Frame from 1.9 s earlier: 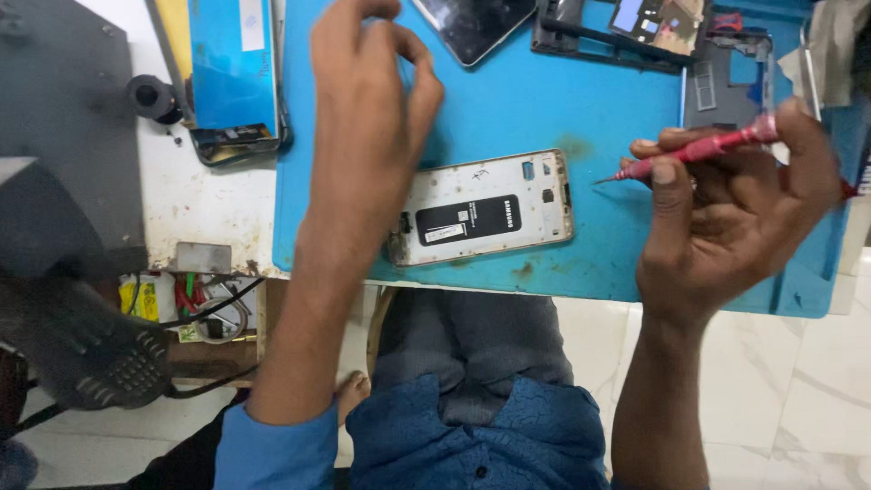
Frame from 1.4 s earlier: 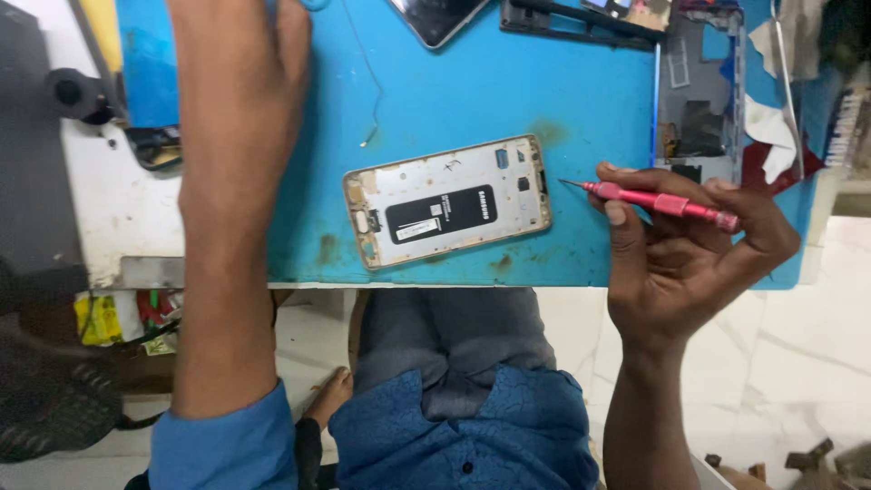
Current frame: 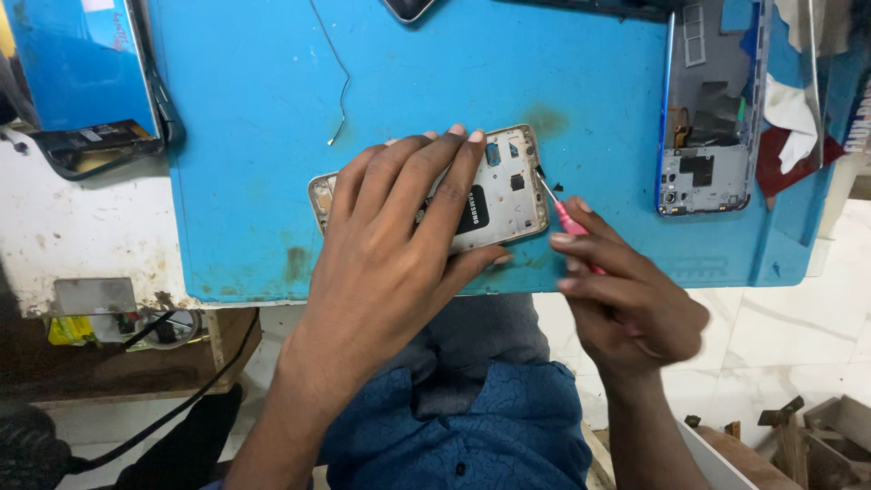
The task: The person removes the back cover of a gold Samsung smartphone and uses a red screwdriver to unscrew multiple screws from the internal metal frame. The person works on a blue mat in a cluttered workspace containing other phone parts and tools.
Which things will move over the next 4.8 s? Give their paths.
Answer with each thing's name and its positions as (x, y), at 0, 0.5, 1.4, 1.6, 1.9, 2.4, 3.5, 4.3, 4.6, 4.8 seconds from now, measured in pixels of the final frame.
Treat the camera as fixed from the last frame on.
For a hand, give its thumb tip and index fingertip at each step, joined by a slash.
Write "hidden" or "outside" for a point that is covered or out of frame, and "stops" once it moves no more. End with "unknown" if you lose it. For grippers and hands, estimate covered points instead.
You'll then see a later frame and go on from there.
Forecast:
red precision screwdriver: (582, 242) (631, 258) (707, 240) (711, 240) (716, 237) (688, 195) (609, 139) (617, 106) (618, 104) (609, 112)
left hand: (504, 265)/(470, 141) (518, 266)/(483, 142) (542, 211)/(543, 208) (533, 208)/(537, 205) (550, 225)/(553, 201) (284, 343)/(271, 333) (266, 313)/(260, 304) (409, 167)/(410, 111) stops
right hand: (561, 252)/(573, 270) (612, 241)/(640, 257) (706, 230)/(762, 234) (711, 229)/(767, 232) (719, 227)/(774, 226) (655, 182)/(789, 179) (571, 139)/(694, 76) (584, 105)/(709, 31) (589, 101)/(709, 31) (580, 123)/(683, 59)

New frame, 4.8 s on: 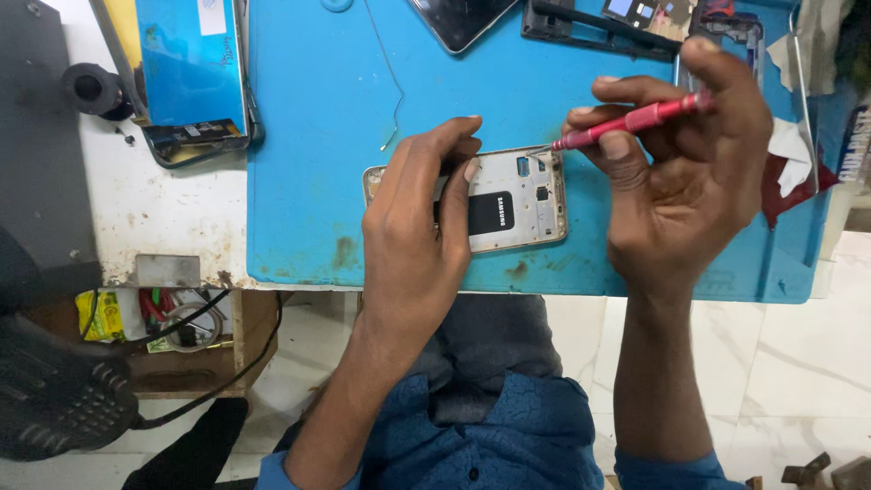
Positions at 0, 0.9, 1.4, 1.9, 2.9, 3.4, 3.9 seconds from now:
red precision screwdriver: (623, 124) (608, 139) (611, 132) (680, 106) (635, 143) (591, 140) (551, 132)
left hand: (465, 166)/(471, 125) (475, 195)/(541, 154) (466, 154)/(502, 131) (523, 165)/(510, 157) unknown
right hand: (601, 134)/(678, 84) (617, 147)/(617, 93) (600, 134)/(654, 79) (699, 107)/(801, 52) (634, 141)/(725, 88) (575, 147)/(663, 80) (553, 126)/(601, 80)

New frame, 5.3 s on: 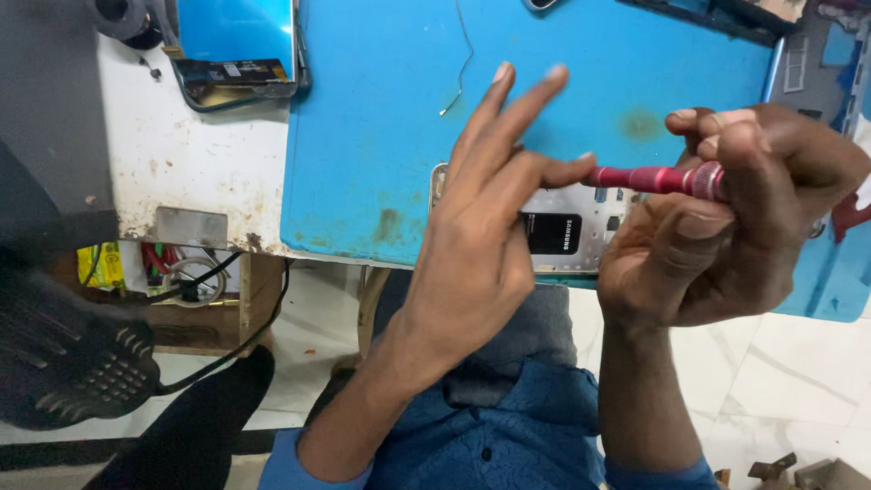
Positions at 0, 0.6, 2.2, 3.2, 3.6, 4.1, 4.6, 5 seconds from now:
red precision screwdriver: (645, 178) (732, 155) (727, 117) (565, 200) (599, 194) (607, 193) (769, 186) (807, 195)
gold Samsung phone frame: (535, 222) (542, 222) (542, 222) (523, 227) (517, 219) (526, 217) (538, 222) (533, 217)
left hand: (497, 214)/(544, 206) (553, 195)/(544, 178) unknown
right hand: (713, 228)/(730, 136) (827, 202)/outside (788, 163)/(809, 117) (598, 227)/(593, 195) (676, 224)/(693, 159) (696, 224)/(720, 157) outside/(856, 203) outside

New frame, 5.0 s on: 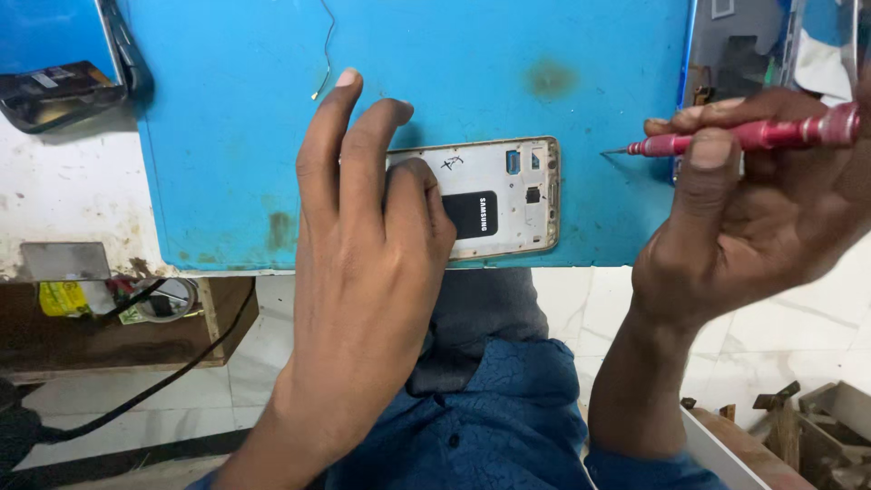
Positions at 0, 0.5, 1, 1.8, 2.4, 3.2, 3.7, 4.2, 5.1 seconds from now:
red precision screwdriver: (738, 137) (544, 174) (508, 173) (450, 200) (652, 127) (645, 197) (634, 225) (639, 206) (579, 266)
left hand: (422, 200)/(407, 184) (375, 195)/(370, 169) (367, 200)/(360, 174) (330, 249)/(344, 272) (402, 206)/(388, 192) (239, 81)/(224, 64) unknown
right hand: (836, 212)/(819, 164) (611, 246)/(588, 189) (572, 242)/(558, 170) (509, 269)/(501, 167) (750, 169)/(711, 144) (613, 199)/(759, 178) (614, 217)/(721, 203) (620, 201)/(735, 185) (570, 275)/(612, 281)

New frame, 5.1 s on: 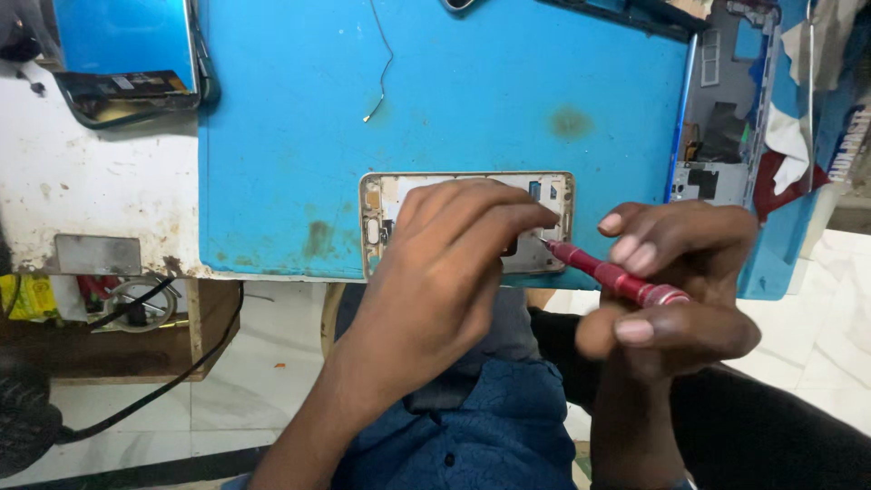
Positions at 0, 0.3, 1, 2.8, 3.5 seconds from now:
red precision screwdriver: (610, 276) (614, 261) (642, 243) (639, 236) (613, 244)
gold Samsung phone frame: (467, 225) (470, 222) (473, 219) (461, 208) (450, 176)
left hand: (493, 253)/(545, 205) (515, 277)/(584, 217) (510, 232)/(532, 215) unknown
right hand: (601, 284)/(641, 289) (612, 301)/(629, 280) (709, 287)/(721, 236) (627, 244)/(713, 228) (592, 248)/(716, 249)

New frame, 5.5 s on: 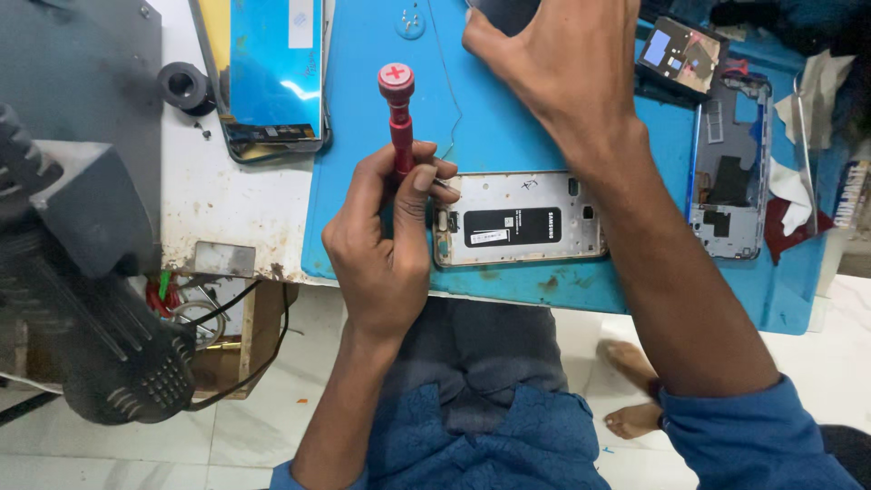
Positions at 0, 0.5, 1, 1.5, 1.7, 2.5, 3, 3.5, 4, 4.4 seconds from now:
red precision screwdriver: (401, 133) (403, 134) (412, 133) (426, 135) (427, 135) (433, 134) (432, 135) (433, 133) stops
left hand: (424, 168)/(424, 150) (431, 169)/(433, 145) (434, 168)/(436, 146) (448, 167)/(445, 145) stops

